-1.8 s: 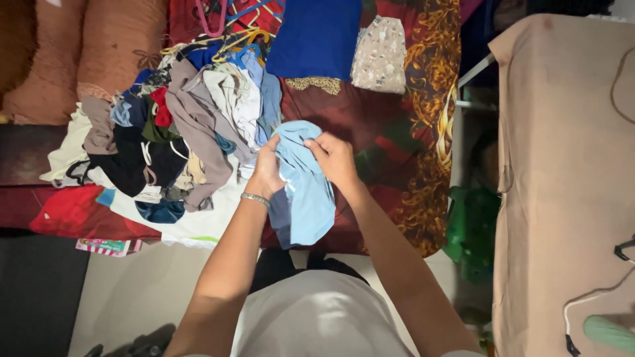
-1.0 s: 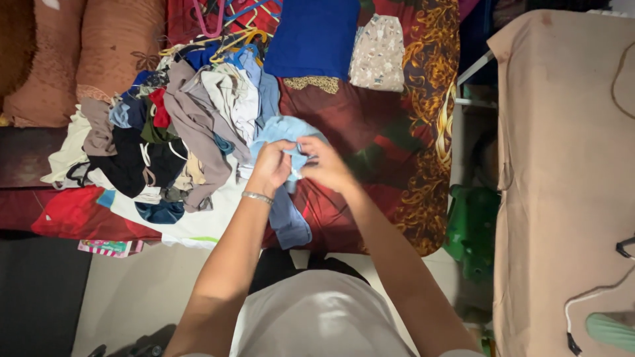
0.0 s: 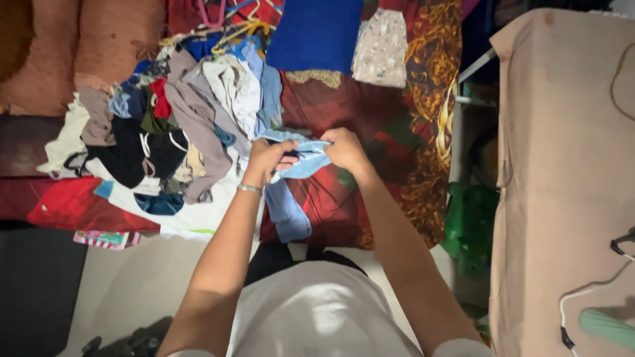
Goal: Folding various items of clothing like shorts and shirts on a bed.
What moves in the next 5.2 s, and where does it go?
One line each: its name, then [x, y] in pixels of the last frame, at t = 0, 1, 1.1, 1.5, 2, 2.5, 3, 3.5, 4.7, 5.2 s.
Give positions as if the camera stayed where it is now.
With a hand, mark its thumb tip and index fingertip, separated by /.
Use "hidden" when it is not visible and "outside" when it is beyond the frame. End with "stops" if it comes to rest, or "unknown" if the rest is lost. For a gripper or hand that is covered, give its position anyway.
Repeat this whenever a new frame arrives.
light blue drawstring shorts: [303, 157] [317, 180] [322, 173] [327, 135] [328, 169] [331, 159] [333, 160] [331, 159] [331, 141] [334, 131]
left hand: [300, 143]/[289, 146] [307, 158]/[301, 160] [300, 159]/[298, 149] [286, 128]/[289, 123] [285, 137]/[287, 143] [303, 155]/[297, 146] [308, 182]/[302, 185] [312, 186]/[301, 179] [316, 162]/[312, 147] [324, 121]/[331, 143]
right hand: [325, 147]/[319, 140] [333, 169]/[325, 157] [339, 155]/[340, 147] [363, 140]/[358, 128] [371, 145]/[366, 137] [354, 163]/[362, 162] [363, 186]/[363, 187] [352, 200]/[364, 193] [343, 162]/[349, 153] [339, 150]/[349, 141]

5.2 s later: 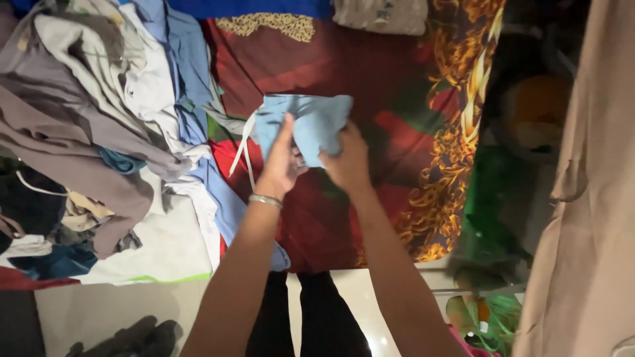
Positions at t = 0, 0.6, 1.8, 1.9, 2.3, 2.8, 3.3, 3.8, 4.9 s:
light blue drawstring shorts: [307, 126] [342, 52] [350, 78] [350, 75] [354, 80] stops
white floral pants: [84, 58] [84, 58] [84, 58] [84, 58] [84, 58] [83, 38] [44, 55] [54, 79] [358, 279]
thin wire hanger: hidden hidden hidden hidden hidden [156, 63] [132, 74] outside [223, 48]
left hand: [289, 112]/[305, 129] [263, 47]/[282, 53] [324, 112]/[316, 95] [316, 102]/[304, 84] [174, 100]/[143, 70] [119, 97]/[74, 64] [55, 61]/[39, 73] [145, 66]/[141, 75] [382, 202]/[359, 178]
right hand: [317, 151]/[331, 133] [287, 123]/[284, 89] [330, 110]/[342, 87] [327, 116]/[344, 78] [184, 95]/[182, 86] [136, 58]/[153, 58] [121, 79]/[141, 72] [200, 106]/[207, 95] [390, 301]/[380, 282]

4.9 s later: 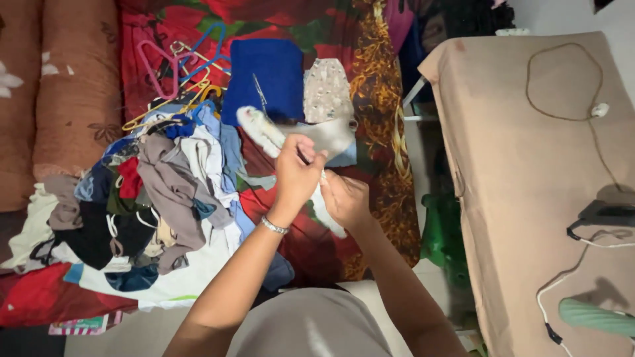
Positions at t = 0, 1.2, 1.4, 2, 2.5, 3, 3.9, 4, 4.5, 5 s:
white floral pants: [303, 147] [244, 178] [245, 177] [269, 184] [259, 174] [269, 211] outside outside outside outside
thin wire hanger: [264, 104] [214, 139] hidden hidden hidden hidden hidden hidden hidden hidden
left hand: [322, 155]/[311, 145] [222, 142]/[216, 132] [216, 142]/[214, 128] [207, 160]/[200, 147] [240, 188]/[235, 174] [246, 198]/[246, 204] [289, 332]/[275, 304] [276, 325]/[278, 312] outside outside
right hand: [325, 179]/[321, 174] [249, 165]/[260, 172] [237, 166]/[235, 172] [256, 171]/[261, 169] [266, 190]/[269, 193] [296, 199]/[298, 183] [286, 336]/[286, 307] outside/[295, 319] outside/[323, 342] outside/[323, 355]

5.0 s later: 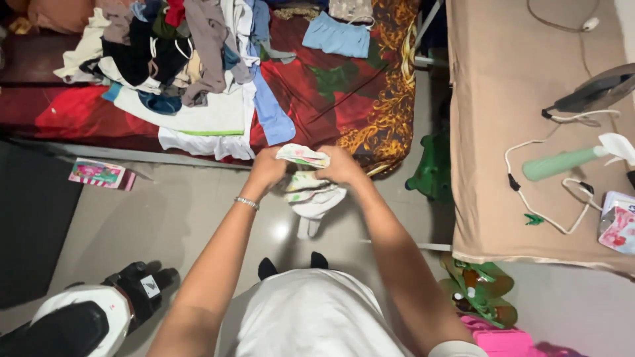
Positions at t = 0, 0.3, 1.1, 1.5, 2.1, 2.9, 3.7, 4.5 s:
white floral pants: [310, 185] [306, 185] [287, 191] [283, 175] [291, 169] [275, 170] [267, 176] [274, 179]
left hand: [289, 157]/[294, 156] [300, 182]/[297, 166] [274, 177]/[279, 177] [268, 158]/[271, 154] [304, 169]/[296, 161] [271, 141]/[270, 140] [259, 179]/[261, 160] [273, 181]/[266, 150]
right hand: [315, 175]/[313, 158] [319, 156]/[320, 152] [309, 169]/[306, 162] [285, 175]/[288, 158] [301, 154]/[305, 145] [278, 156]/[277, 154] [281, 165]/[277, 160] [287, 162]/[283, 157]

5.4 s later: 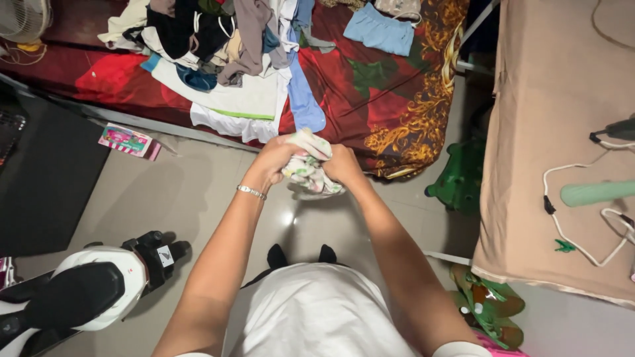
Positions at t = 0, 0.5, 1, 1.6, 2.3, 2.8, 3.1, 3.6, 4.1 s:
white floral pants: [310, 165] [310, 170] [314, 169] [321, 173] [309, 165] [308, 170] [300, 160] [291, 166] [291, 159]
left hand: [309, 153]/[308, 140] [312, 162]/[312, 159] [329, 161]/[328, 153] [328, 177]/[324, 162] [303, 169]/[297, 155] [318, 172]/[308, 158] [293, 146]/[290, 139] [293, 132]/[302, 136] [258, 137]/[254, 146]
right hand: [324, 161]/[320, 151] [331, 164]/[329, 159] [330, 158]/[332, 149] [333, 152]/[334, 147] [317, 164]/[319, 143] [321, 151]/[325, 144] [308, 172]/[301, 140] [305, 162]/[298, 133] [358, 138]/[362, 133]

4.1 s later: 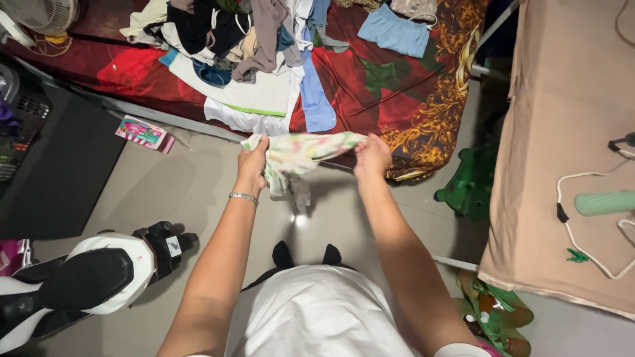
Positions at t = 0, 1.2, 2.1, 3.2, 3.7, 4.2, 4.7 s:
white floral pants: [301, 157] [315, 173] [316, 153] [310, 152] [316, 161] [319, 165] [316, 157]
left hand: [269, 133]/[265, 142] [282, 142]/[287, 129] [310, 136]/[311, 129] [255, 123]/[261, 120] [264, 136]/[270, 134] [283, 169]/[281, 146] [286, 148]/[288, 137]
right hand: [368, 139]/[372, 134] [343, 142]/[338, 140] [317, 152]/[321, 115] [373, 143]/[367, 138] [362, 138]/[355, 144] [364, 143]/[373, 142] [372, 138]/[365, 136]

